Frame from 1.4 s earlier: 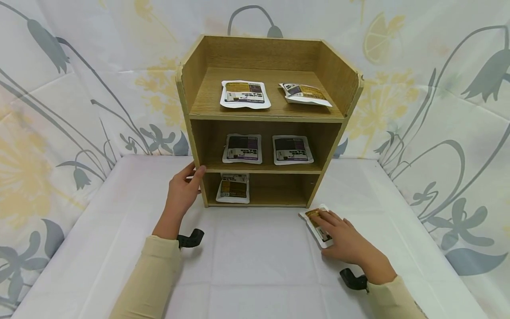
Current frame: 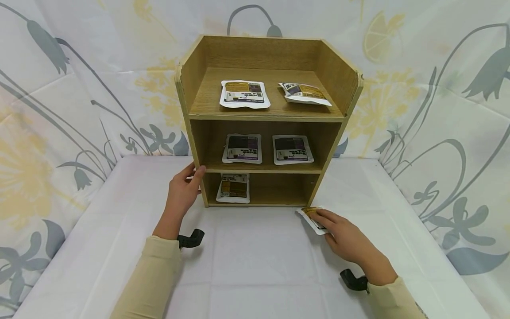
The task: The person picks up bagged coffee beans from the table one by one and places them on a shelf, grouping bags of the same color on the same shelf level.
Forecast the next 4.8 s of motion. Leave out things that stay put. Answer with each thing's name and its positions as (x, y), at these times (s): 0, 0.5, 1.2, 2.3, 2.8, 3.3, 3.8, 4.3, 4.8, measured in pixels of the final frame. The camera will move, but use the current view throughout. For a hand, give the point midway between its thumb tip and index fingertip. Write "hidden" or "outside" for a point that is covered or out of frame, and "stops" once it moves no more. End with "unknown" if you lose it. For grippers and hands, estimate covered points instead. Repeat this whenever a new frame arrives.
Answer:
white and yellow coffee bean bag: (316, 220) (313, 220) (299, 220) (273, 211) (272, 202) (275, 200) (278, 201) (280, 202) (281, 198)
right hand: (320, 222) (317, 220) (305, 219) (282, 210) (283, 202) (285, 201) (285, 202) (281, 205) (278, 203)

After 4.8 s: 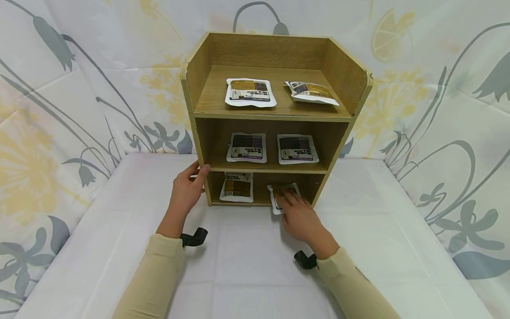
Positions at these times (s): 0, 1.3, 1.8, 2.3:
white and yellow coffee bean bag: (285, 198) (285, 187) hidden hidden
right hand: (282, 203) (281, 190) unknown

